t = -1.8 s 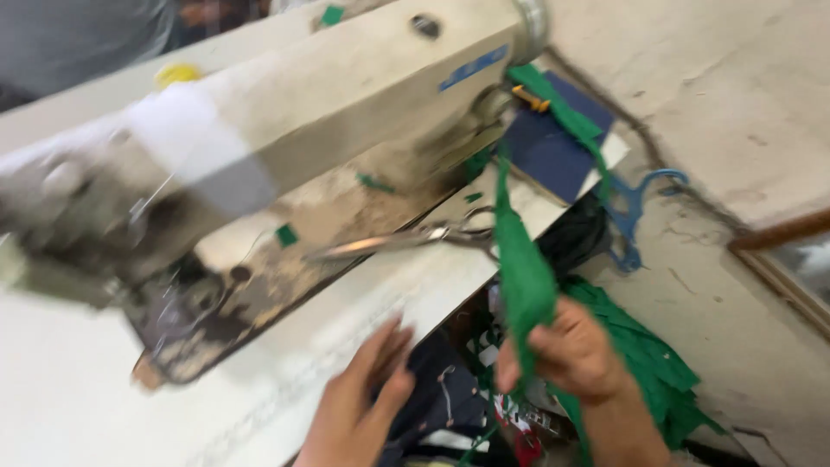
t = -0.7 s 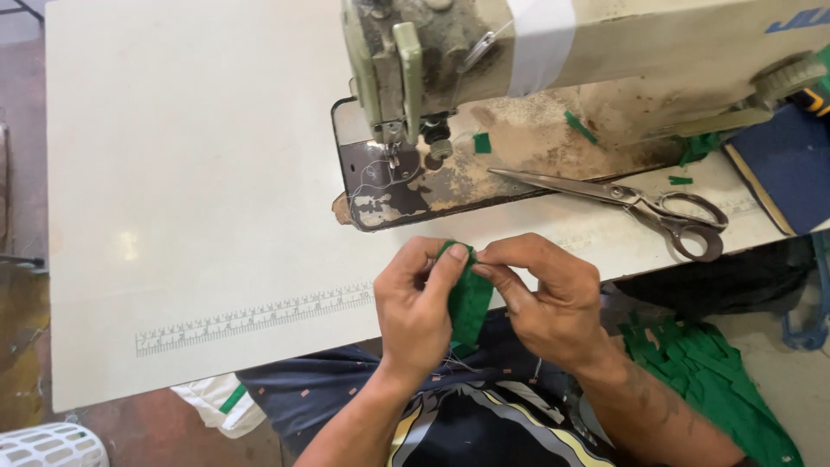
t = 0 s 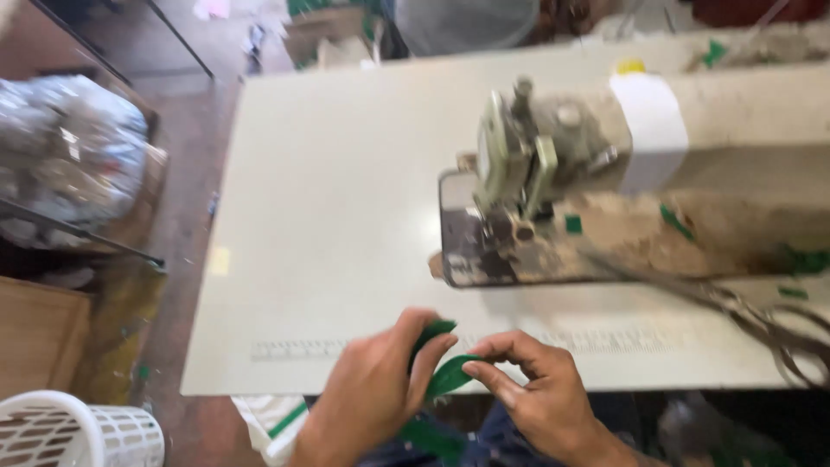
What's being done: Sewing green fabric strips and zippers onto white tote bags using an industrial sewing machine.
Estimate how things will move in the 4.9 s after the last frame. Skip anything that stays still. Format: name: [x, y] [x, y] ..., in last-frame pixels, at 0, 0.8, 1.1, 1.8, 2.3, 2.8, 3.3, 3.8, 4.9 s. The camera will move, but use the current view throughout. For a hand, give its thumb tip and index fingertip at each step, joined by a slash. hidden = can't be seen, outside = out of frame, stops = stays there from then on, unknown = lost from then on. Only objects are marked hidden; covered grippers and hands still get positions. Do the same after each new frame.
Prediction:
green fabric zipper strip: [445, 376] [360, 339] [357, 335] [488, 375] [493, 380] [494, 353] [494, 335] stops
left hand: [448, 344]/[435, 331] [477, 320]/[487, 312] [480, 319]/[489, 313] [469, 336]/[477, 296] [456, 354]/[483, 309] [468, 300]/[466, 275] [474, 270]/[468, 259] [470, 269]/[474, 263] [483, 291]/[476, 263]
right hand: [469, 364]/[473, 355] [501, 323]/[499, 309] [507, 329]/[500, 312] [504, 318]/[487, 284] [501, 263]/[482, 246] [546, 237]/[555, 235] [490, 303]/[488, 281] [490, 313]/[488, 282] [487, 300]/[489, 262]

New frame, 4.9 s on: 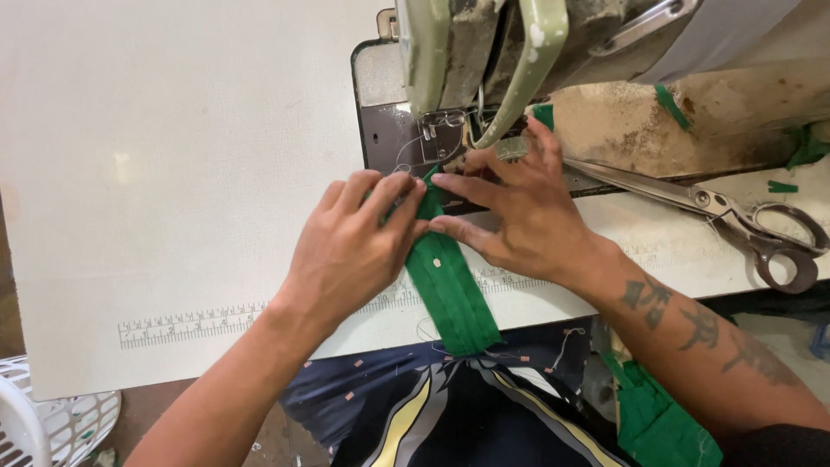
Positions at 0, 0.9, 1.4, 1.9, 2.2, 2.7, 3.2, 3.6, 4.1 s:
green fabric zipper strip: [450, 283] [455, 265] [459, 269] [466, 266] [453, 265] [441, 282] [431, 268] stops
left hand: [429, 225]/[417, 186] [430, 193]/[414, 141] [429, 194]/[413, 149] [430, 188]/[412, 143] [426, 200]/[417, 160] [421, 206]/[419, 166] [419, 185]/[417, 174] [412, 181]/[411, 183] [413, 185]/[418, 177]
right hand: [435, 234]/[436, 181] [438, 227]/[434, 146] [440, 226]/[430, 153] [443, 216]/[431, 150] [438, 263]/[432, 203] [453, 215]/[446, 173] [439, 215]/[440, 144] [441, 213]/[438, 156] [445, 213]/[441, 154]

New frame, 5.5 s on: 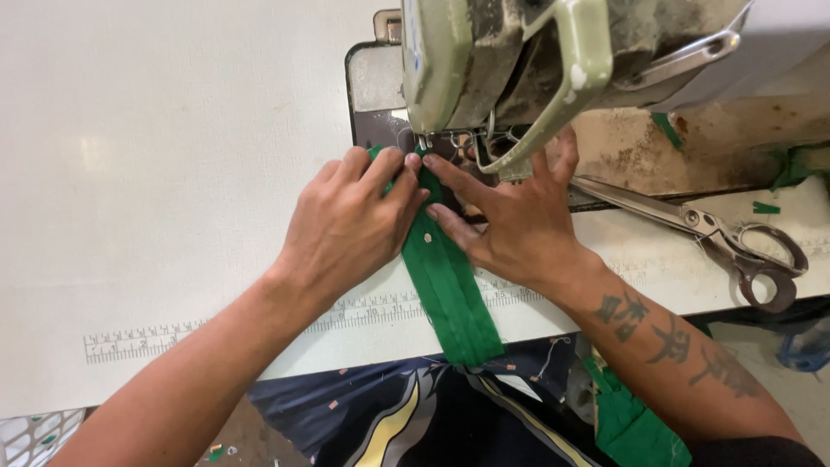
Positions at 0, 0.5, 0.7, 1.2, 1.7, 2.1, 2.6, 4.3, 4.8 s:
green fabric zipper strip: [444, 272] [437, 269] [437, 276] [440, 275] [439, 271] [440, 272] [444, 278] [438, 282] [405, 324]
left hand: [423, 188]/[413, 161] [425, 198]/[409, 164] [428, 214]/[407, 185] [438, 219]/[415, 151] [427, 196]/[411, 163] [422, 203]/[404, 172] [426, 204]/[408, 168] [443, 230]/[415, 159] [416, 300]/[406, 230]
right hand: [435, 216]/[425, 156] [438, 202]/[455, 140] [477, 149]/[488, 105] [543, 102]/[467, 125] [529, 104]/[468, 132] [538, 99]/[456, 126] [782, 154]/outside unknown

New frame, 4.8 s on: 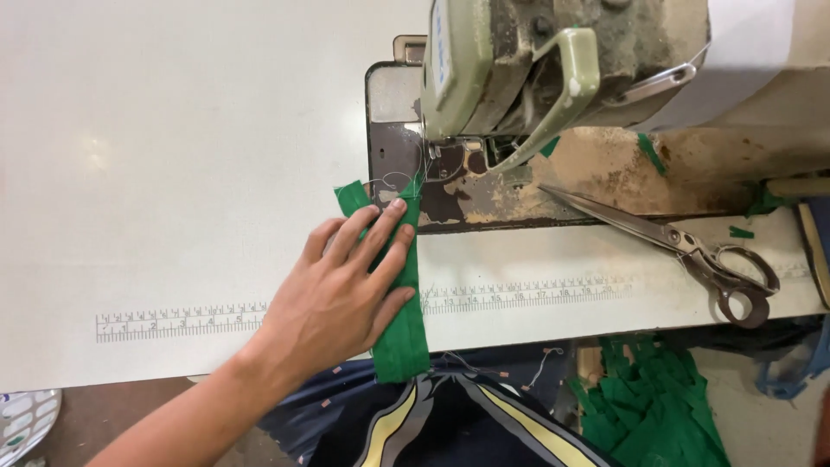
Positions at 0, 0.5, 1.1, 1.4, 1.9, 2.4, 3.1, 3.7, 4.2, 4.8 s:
green fabric zipper strip: [403, 318] [404, 325] [468, 331] [462, 345] [369, 323] [365, 323] [243, 173] [356, 183] [379, 201] [395, 214]
large metal scissors: [674, 239] [674, 239] [603, 314] [580, 325] [625, 294] [605, 257] [691, 222] stops
left hand: [415, 296]/[409, 231] [424, 371]/[392, 298] [462, 321]/[423, 280] [454, 318]/[421, 280] [344, 360]/[379, 319] [360, 364]/[375, 322] [351, 268]/[360, 253] [383, 254]/[403, 249] [398, 303]/[418, 282] [403, 331]/[420, 312]

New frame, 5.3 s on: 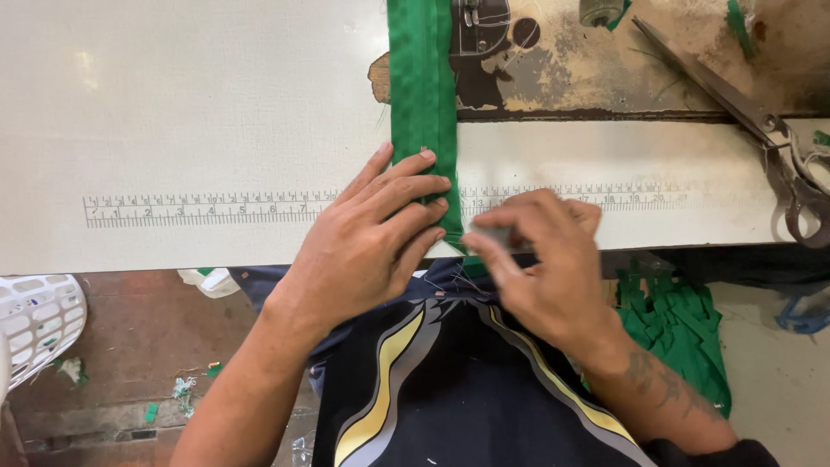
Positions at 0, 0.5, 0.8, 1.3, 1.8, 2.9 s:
green fabric zipper strip: [424, 91] [426, 94] [413, 62] outside outside outside
left hand: [444, 228]/[443, 215] [448, 225]/[445, 213] [445, 203]/[458, 141] [458, 35]/outside [449, 76]/[467, 33] [428, 82]/[461, 36]
right hand: [464, 245]/[474, 227] [464, 272]/[458, 241] [445, 258]/[455, 218] [440, 137]/[476, 68] [449, 134]/[471, 54] [466, 127]/[478, 57]

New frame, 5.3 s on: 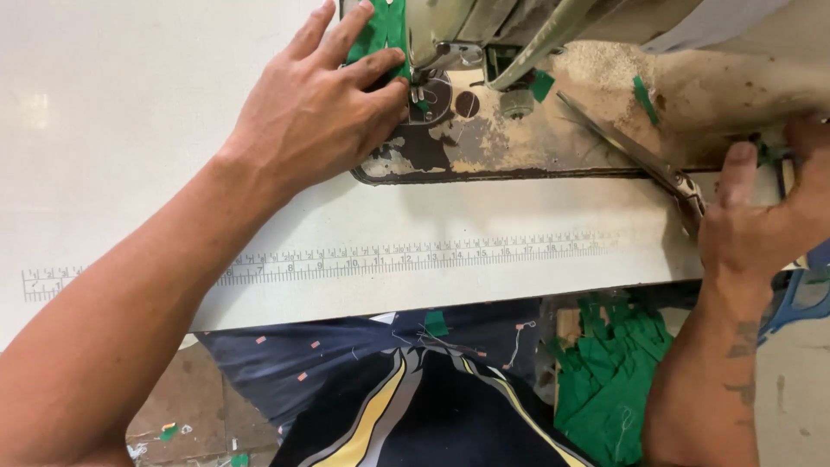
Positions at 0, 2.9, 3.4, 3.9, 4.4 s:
green fabric zipper strip: [383, 29] [23, 153] [183, 316] [167, 317] [148, 225]
large metal scissors: [682, 185] hidden [647, 256] [450, 314] [577, 329]
left hand: [409, 122]/[403, 91] [229, 176]/[207, 141] [288, 219]/[275, 196] [296, 232]/[285, 201] [267, 282]/[293, 273]

